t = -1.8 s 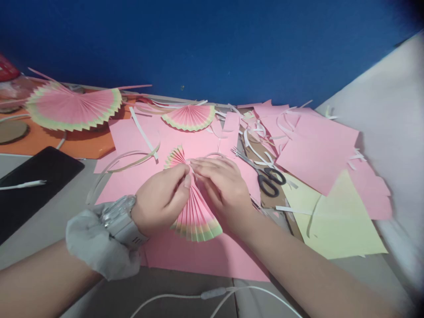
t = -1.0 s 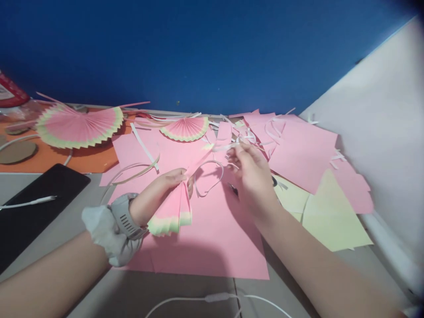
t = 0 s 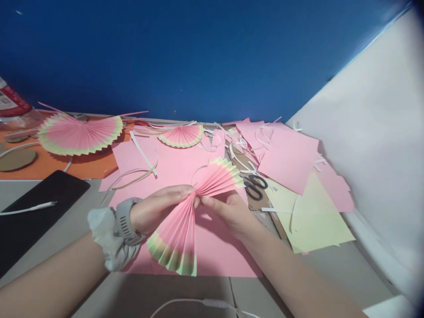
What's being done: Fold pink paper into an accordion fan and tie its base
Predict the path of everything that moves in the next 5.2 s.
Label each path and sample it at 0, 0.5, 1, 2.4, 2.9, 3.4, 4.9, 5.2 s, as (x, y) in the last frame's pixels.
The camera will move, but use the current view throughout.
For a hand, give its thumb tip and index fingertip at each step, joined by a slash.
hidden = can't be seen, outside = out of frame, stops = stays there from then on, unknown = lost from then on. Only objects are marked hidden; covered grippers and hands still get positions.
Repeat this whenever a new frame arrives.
left hand: (196, 192)/(194, 208) (199, 193)/(210, 207) (199, 191)/(205, 212) (197, 191)/(201, 212) unknown
right hand: (200, 198)/(196, 196) (202, 187)/(203, 189) (202, 189)/(203, 195) (203, 195)/(198, 201) (202, 199)/(199, 206) (203, 198)/(200, 208) (209, 191)/(199, 176) (238, 168)/(218, 158)

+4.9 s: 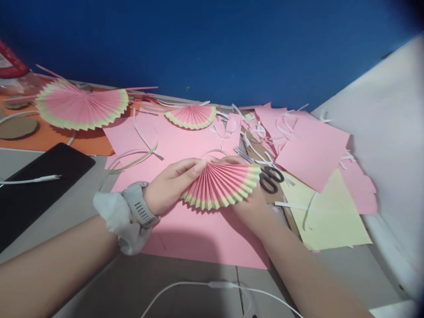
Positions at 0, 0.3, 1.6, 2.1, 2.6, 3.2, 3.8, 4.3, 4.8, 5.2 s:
pink pleated paper fan with yellow-green edge: (215, 181) (213, 175) (204, 166) (202, 150) (204, 154) (201, 158) (199, 152) (194, 165) (202, 172) (204, 174)
left hand: (206, 160)/(218, 166) (206, 161)/(210, 177) (193, 149)/(202, 154) (192, 150)/(189, 138) (194, 151)/(198, 141) (189, 150)/(190, 143) (190, 154)/(192, 144) (201, 151)/(198, 160) (210, 162)/(208, 184) (212, 166)/(205, 184)
right hand: (223, 178)/(214, 161) (262, 155)/(237, 142) (241, 172)/(251, 155) (213, 182)/(216, 163) (217, 181)/(212, 172) (187, 196)/(202, 170) (214, 182)/(210, 170) (212, 188)/(204, 184) (218, 185)/(214, 178) (219, 186)/(218, 180)

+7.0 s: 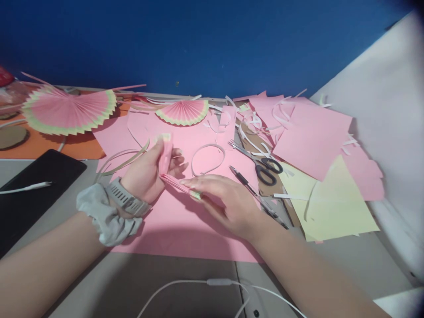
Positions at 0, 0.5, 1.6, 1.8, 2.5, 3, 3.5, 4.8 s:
pink pleated paper fan with yellow-green edge: (170, 175) (190, 171) (193, 173) (194, 172) (193, 171) (189, 172) (178, 171) (183, 163)
left hand: (165, 138)/(179, 150) (199, 157)/(197, 185) (203, 165)/(195, 185) (203, 165)/(194, 181) (201, 164)/(196, 177) (199, 161)/(196, 177) (177, 144)/(190, 157) (183, 146)/(194, 154)
right hand: (198, 198)/(187, 191) (209, 186)/(202, 179) (211, 185)/(207, 180) (211, 183)/(213, 171) (212, 181)/(211, 174) (211, 185)/(209, 182) (210, 185)/(208, 183) (209, 191)/(202, 182)

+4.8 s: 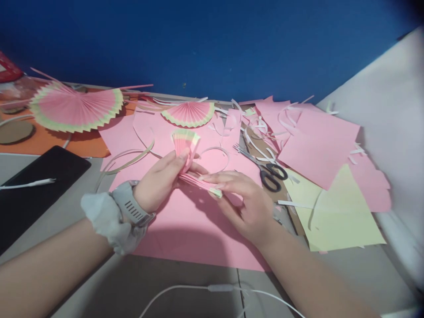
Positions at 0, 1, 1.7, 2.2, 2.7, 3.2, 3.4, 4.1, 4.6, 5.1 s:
pink pleated paper fan with yellow-green edge: (189, 166) (200, 167) (206, 173) (205, 173) (219, 159) (217, 162) (218, 162) (211, 164) (212, 175) (210, 175)
left hand: (190, 148)/(200, 157) (203, 167)/(200, 178) (207, 171)/(205, 193) (204, 172)/(207, 194) (210, 176)/(200, 163) (208, 180)/(201, 183) (208, 180)/(200, 184) (207, 175)/(200, 185) (205, 179)/(197, 196) (205, 169)/(205, 189)
right hand: (214, 195)/(208, 187) (214, 187)/(218, 180) (210, 185)/(213, 187) (207, 186)/(211, 189) (231, 168)/(237, 173) (226, 170)/(227, 170) (229, 170)/(228, 168) (221, 174)/(220, 172) (217, 175)/(214, 176) (218, 184)/(215, 181)

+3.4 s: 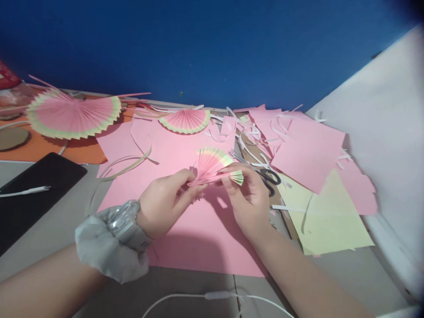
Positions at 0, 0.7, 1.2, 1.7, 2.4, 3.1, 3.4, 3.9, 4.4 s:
pink pleated paper fan with yellow-green edge: (213, 169) (207, 171) (208, 182) (206, 181) (189, 180) (203, 185) (207, 188) stops
left hand: (204, 186)/(197, 190) (203, 181)/(196, 191) (201, 185)/(194, 202) (201, 175)/(201, 195) (178, 149)/(195, 154) (211, 189)/(216, 193) (213, 197)/(215, 208) (211, 192)/(211, 205) (209, 191)/(212, 209)
right hand: (224, 177)/(223, 175) (217, 180)/(215, 179) (213, 182)/(210, 182) (214, 190)/(211, 188) (200, 212)/(193, 211) (210, 184)/(208, 178) (217, 189)/(214, 177) (237, 163)/(235, 171) (244, 157)/(246, 172)

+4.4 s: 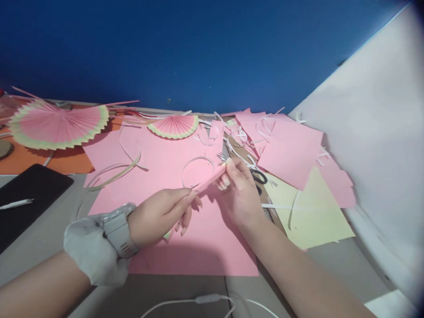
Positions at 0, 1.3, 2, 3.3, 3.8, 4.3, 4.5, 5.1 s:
left hand: (196, 195)/(200, 212) (198, 196)/(202, 208) (192, 192)/(192, 207) (197, 191)/(196, 209) (193, 192)/(193, 207) (194, 192)/(197, 208) (194, 192)/(196, 209) (194, 196)/(193, 214)
right hand: (227, 160)/(230, 174) (216, 168)/(216, 179) (216, 171)/(215, 179) (225, 169)/(222, 176) (218, 182)/(215, 184) (225, 175)/(221, 180) (229, 168)/(225, 179) (226, 171)/(224, 178)

